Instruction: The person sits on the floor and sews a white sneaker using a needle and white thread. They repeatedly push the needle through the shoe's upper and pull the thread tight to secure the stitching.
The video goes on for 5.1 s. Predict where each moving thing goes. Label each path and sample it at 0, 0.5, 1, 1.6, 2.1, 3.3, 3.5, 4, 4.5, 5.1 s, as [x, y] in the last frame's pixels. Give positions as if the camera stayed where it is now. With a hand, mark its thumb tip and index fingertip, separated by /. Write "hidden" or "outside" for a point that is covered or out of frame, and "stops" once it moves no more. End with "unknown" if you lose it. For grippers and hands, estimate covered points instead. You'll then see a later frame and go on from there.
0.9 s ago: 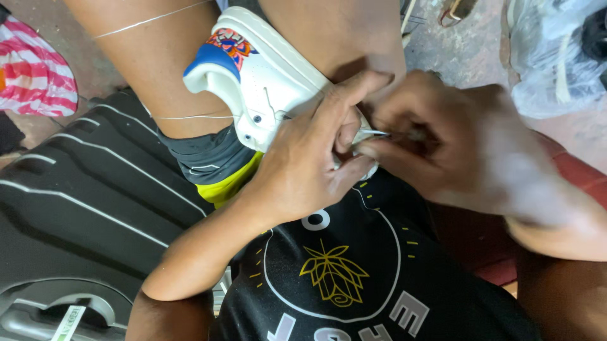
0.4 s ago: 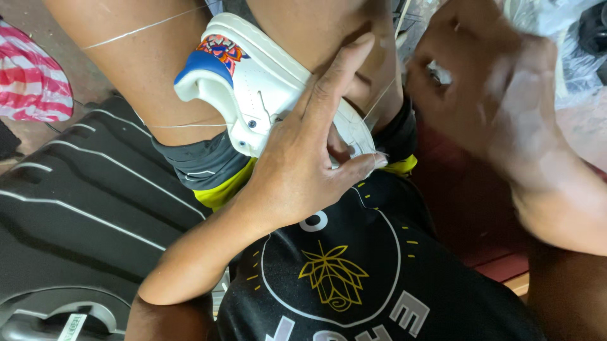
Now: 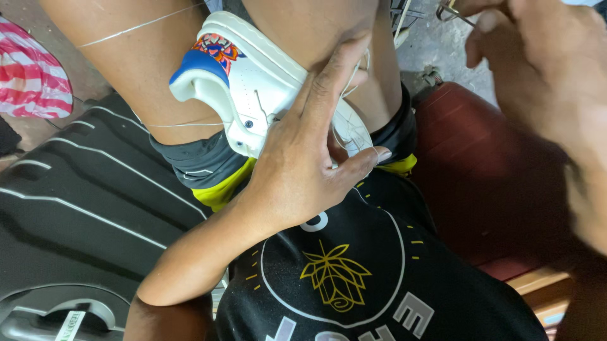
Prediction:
white sneaker with blue heel: [264, 88] [269, 87] [283, 111] [275, 105] [281, 106] [279, 105] [281, 105] [280, 105] [277, 107] [280, 120]
sewing needle with wooden handle: [463, 18] hidden hidden hidden hidden hidden hidden [441, 68] [430, 101] [433, 96]
white thread: [188, 125] [194, 123] [383, 133] [152, 115] [163, 112] [385, 132] [383, 125] [362, 131] [356, 142] [155, 124]
left hand: [376, 157]/[350, 37] [380, 159]/[358, 39] [220, 139]/[211, 129] [32, 108]/[42, 148] [256, 128]/[248, 104] [259, 130]/[255, 127] [249, 134]/[250, 125] [259, 139]/[266, 112] [269, 134]/[267, 119] [252, 146]/[246, 144]
right hand: [491, 29]/[479, 26] [414, 136]/[411, 112] [380, 167]/[388, 95] [337, 151]/[354, 93] [343, 155]/[358, 92] [392, 143]/[393, 134] [405, 130]/[412, 135] [428, 101]/[416, 116] [413, 129]/[402, 145] [401, 117]/[399, 138]

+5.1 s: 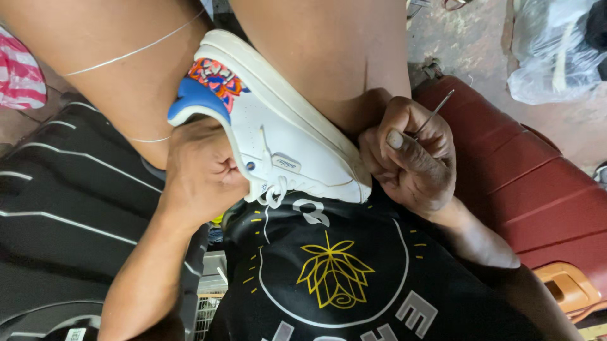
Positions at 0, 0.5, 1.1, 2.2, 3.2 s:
white sneaker with blue heel: [277, 131] [279, 128] [217, 85] outside outside
sewing needle with wooden handle: [432, 115] [427, 95] [565, 31] outside outside
white thread: [150, 140] [161, 149] [421, 98] [39, 71] [39, 71]
left hand: [249, 158]/[243, 156] [241, 158]/[247, 141] [200, 127]/[201, 102] outside outside
right hand: [399, 135]/[396, 153] [412, 112]/[408, 138] outside outside outside

